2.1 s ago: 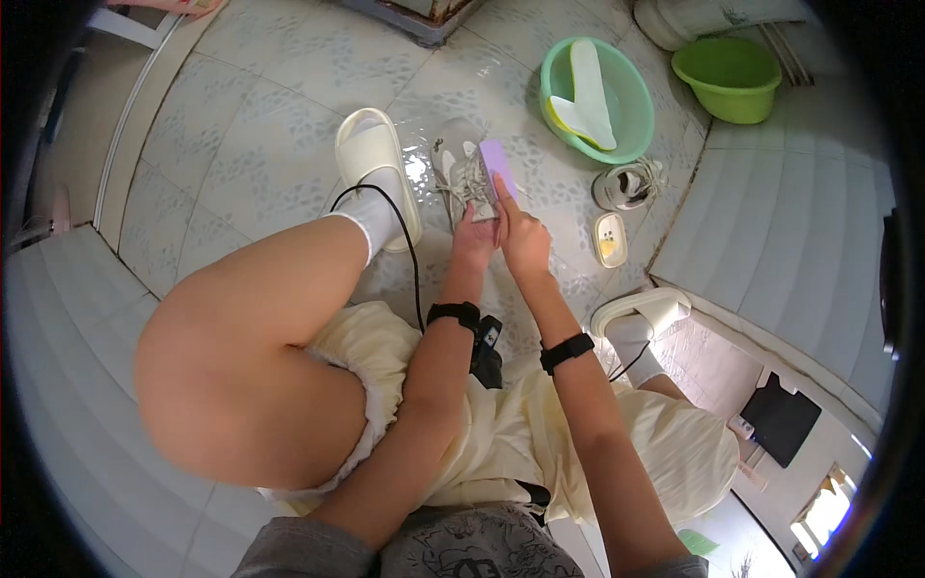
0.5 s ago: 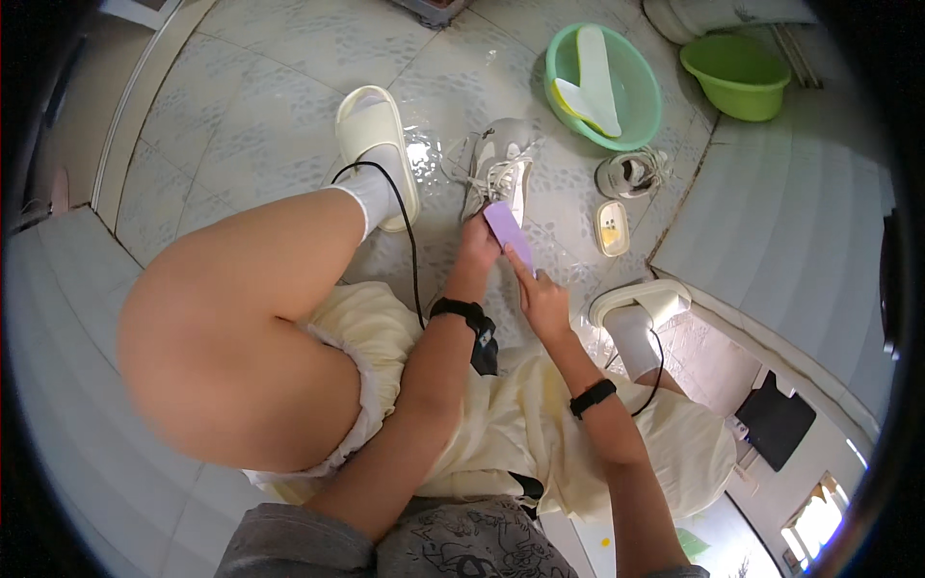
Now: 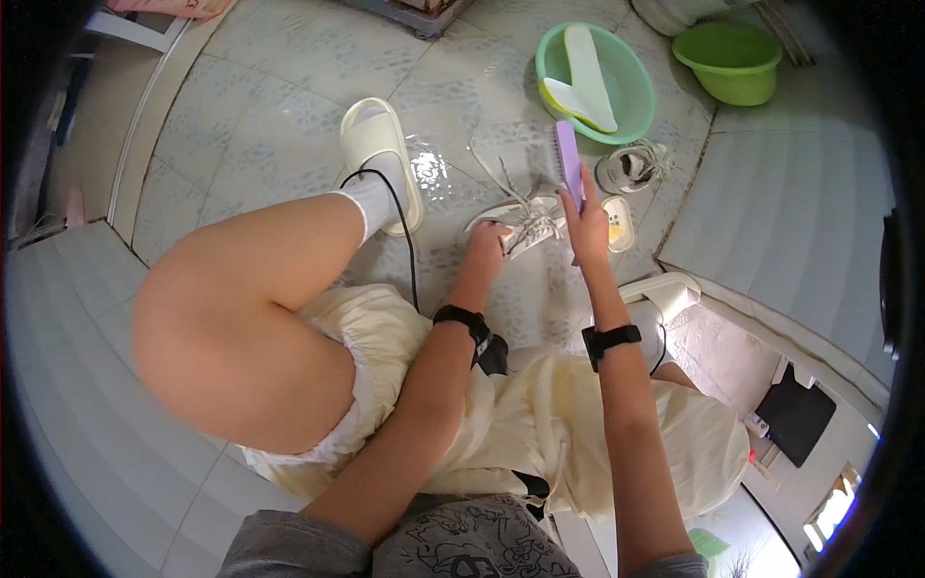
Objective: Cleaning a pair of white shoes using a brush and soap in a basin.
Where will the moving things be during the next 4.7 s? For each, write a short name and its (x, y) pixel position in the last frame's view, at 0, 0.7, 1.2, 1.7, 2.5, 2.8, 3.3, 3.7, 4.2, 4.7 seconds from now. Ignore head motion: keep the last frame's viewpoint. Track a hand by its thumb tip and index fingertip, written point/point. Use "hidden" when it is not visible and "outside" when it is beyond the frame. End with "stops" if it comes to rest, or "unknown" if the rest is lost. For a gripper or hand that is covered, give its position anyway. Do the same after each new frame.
white sneaker: (523, 223) (525, 213) (503, 181) (517, 198) (505, 217) (515, 215) (515, 216) (535, 226) (517, 220) (517, 223)
purple scrub brush: (571, 169) (514, 214) (513, 214) (554, 201) (518, 218) (577, 192) (577, 213) (572, 228) (518, 214) (624, 241)
left hand: (505, 225)/(507, 223) (483, 200)/(499, 204) (499, 189)/(516, 203) (498, 200)/(517, 199) (471, 211)/(486, 211) (480, 205)/(500, 205) (525, 223)/(525, 226) (528, 233)/(524, 241) (509, 229)/(507, 228) (509, 198)/(501, 203)
right hand: (562, 194)/(582, 166) (512, 245)/(510, 214) (518, 248)/(520, 215) (542, 238)/(550, 210) (505, 253)/(511, 224) (569, 213)/(580, 189) (562, 242)/(578, 214) (558, 263)/(571, 232) (528, 255)/(541, 225) (615, 258)/(634, 245)

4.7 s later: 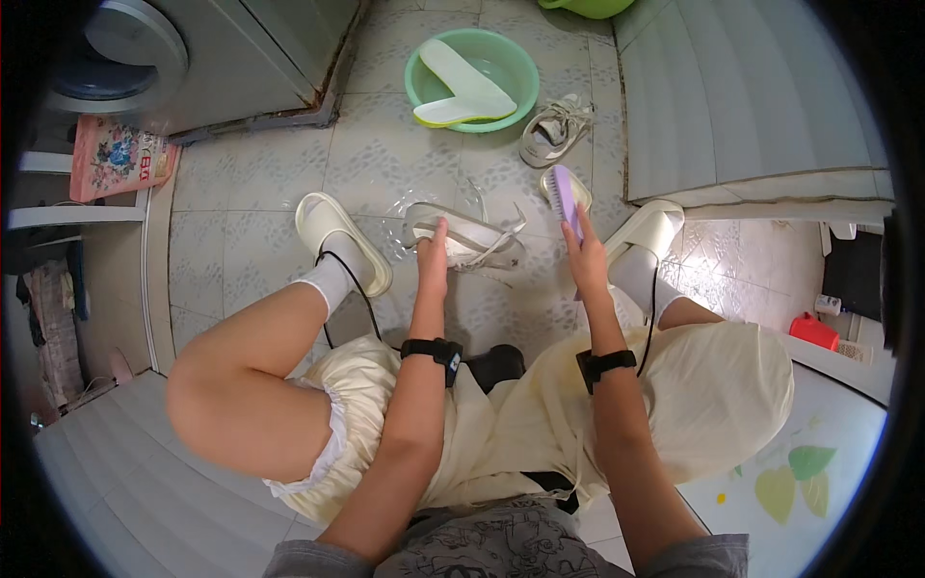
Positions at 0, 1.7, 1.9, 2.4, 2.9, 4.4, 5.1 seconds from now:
white sneaker: (464, 238) (470, 218) (462, 230) (448, 231) (465, 235) (483, 245) (453, 265)
purple scrub brush: (568, 204) (456, 209) (479, 219) (535, 234) (477, 235) (520, 195) (504, 232)
left hand: (443, 222)/(445, 228) (456, 230)/(450, 222) (451, 234)/(444, 224) (410, 230)/(408, 224) (452, 243)/(455, 245) (470, 252)/(473, 254) (443, 253)/(429, 264)
right hand: (566, 224)/(581, 201) (473, 255)/(470, 226) (484, 256)/(488, 225) (531, 257)/(537, 231) (496, 261)/(483, 233) (522, 218)/(522, 192) (514, 257)/(510, 231)

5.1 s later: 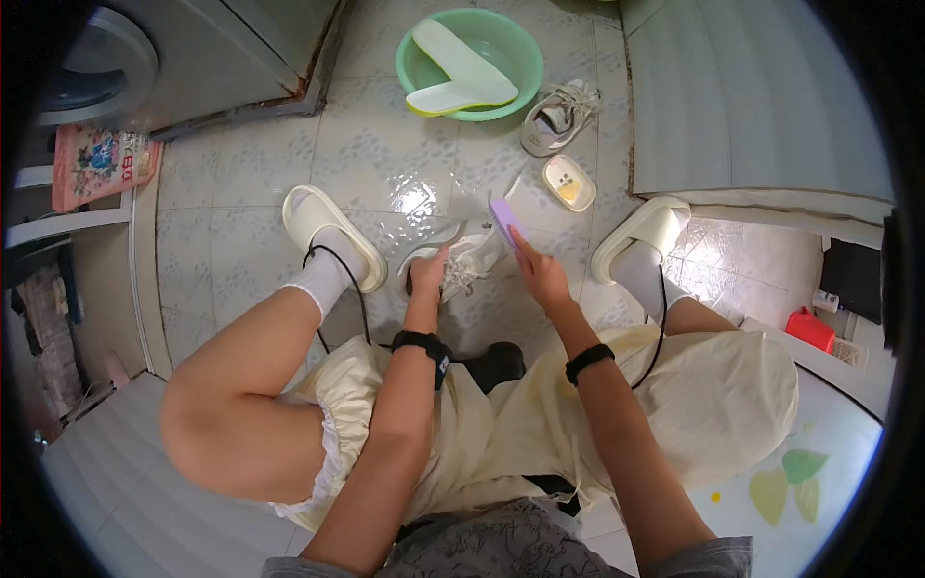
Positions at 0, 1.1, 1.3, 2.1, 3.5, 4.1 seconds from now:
white sneaker: (454, 259) (461, 264) (474, 247) (474, 216) (453, 190) (492, 231)
purple scrub brush: (509, 228) (500, 217) (433, 238) (555, 224) (465, 216) (503, 188)
left hand: (444, 247)/(429, 257) (442, 254)/(433, 265) (448, 253)/(444, 267) (439, 230)/(454, 226) (472, 231)/(463, 214) (501, 249)/(493, 228)
right hand: (518, 255)/(515, 228) (503, 231)/(502, 211) (440, 249)/(438, 231) (538, 232)/(550, 210) (473, 247)/(468, 216) (504, 212)/(503, 184)

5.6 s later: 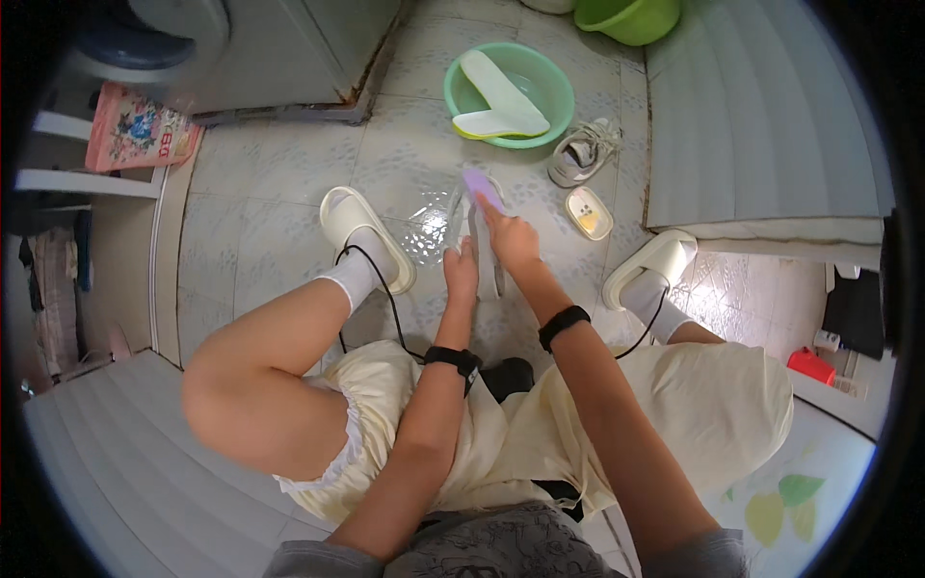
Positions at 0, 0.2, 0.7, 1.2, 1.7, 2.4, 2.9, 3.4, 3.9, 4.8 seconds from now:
white sneaker: (474, 231) (465, 230) (478, 229) (464, 230) (471, 223) (484, 224) (464, 231) (458, 244) (444, 247) (447, 243)
purple scrub brush: (484, 198) (482, 232) (484, 194) (478, 200) (496, 258) (502, 182) (501, 196) (518, 201) (508, 234) (497, 208)
left hand: (465, 237)/(468, 250) (455, 236)/(458, 248) (468, 230)/(473, 246) (475, 238)/(479, 255) (459, 233)/(470, 252) (452, 230)/(468, 225) (445, 206)/(470, 200) (470, 214)/(482, 213) (472, 222)/(487, 224) (453, 210)/(474, 205)
right hand: (488, 226)/(480, 199) (487, 262)/(482, 235) (485, 221)/(482, 197) (485, 225)/(481, 199) (503, 285)/(496, 255) (501, 195)/(500, 173) (509, 237)/(512, 203) (516, 232)/(518, 200) (515, 262)/(513, 234) (506, 250)/(506, 216)

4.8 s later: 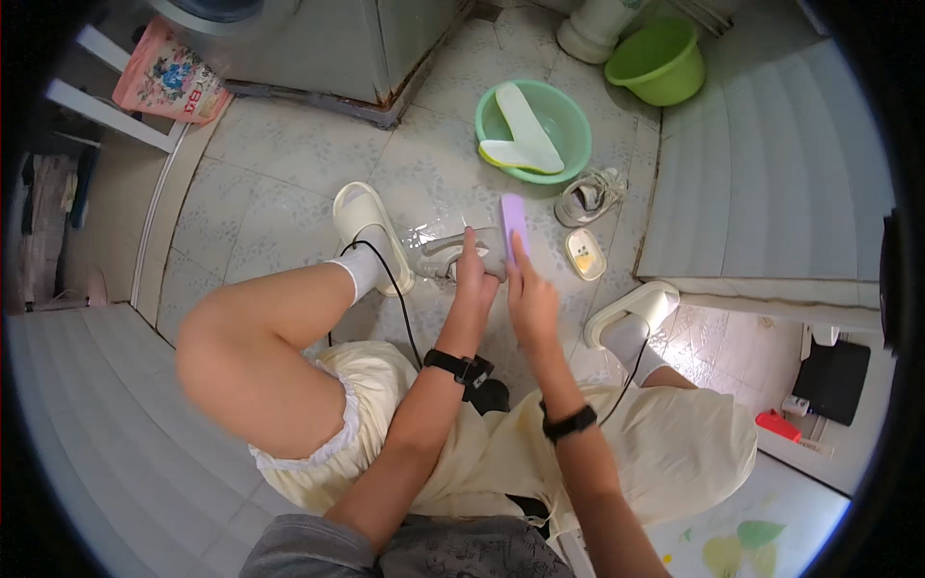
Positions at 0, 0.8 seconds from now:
white sneaker: (457, 256) (476, 233)
purple scrub brush: (515, 231) (515, 203)
left hand: (470, 226)/(489, 225) (452, 216)/(468, 207)
right hand: (516, 271)/(521, 240) (512, 235)/(524, 204)

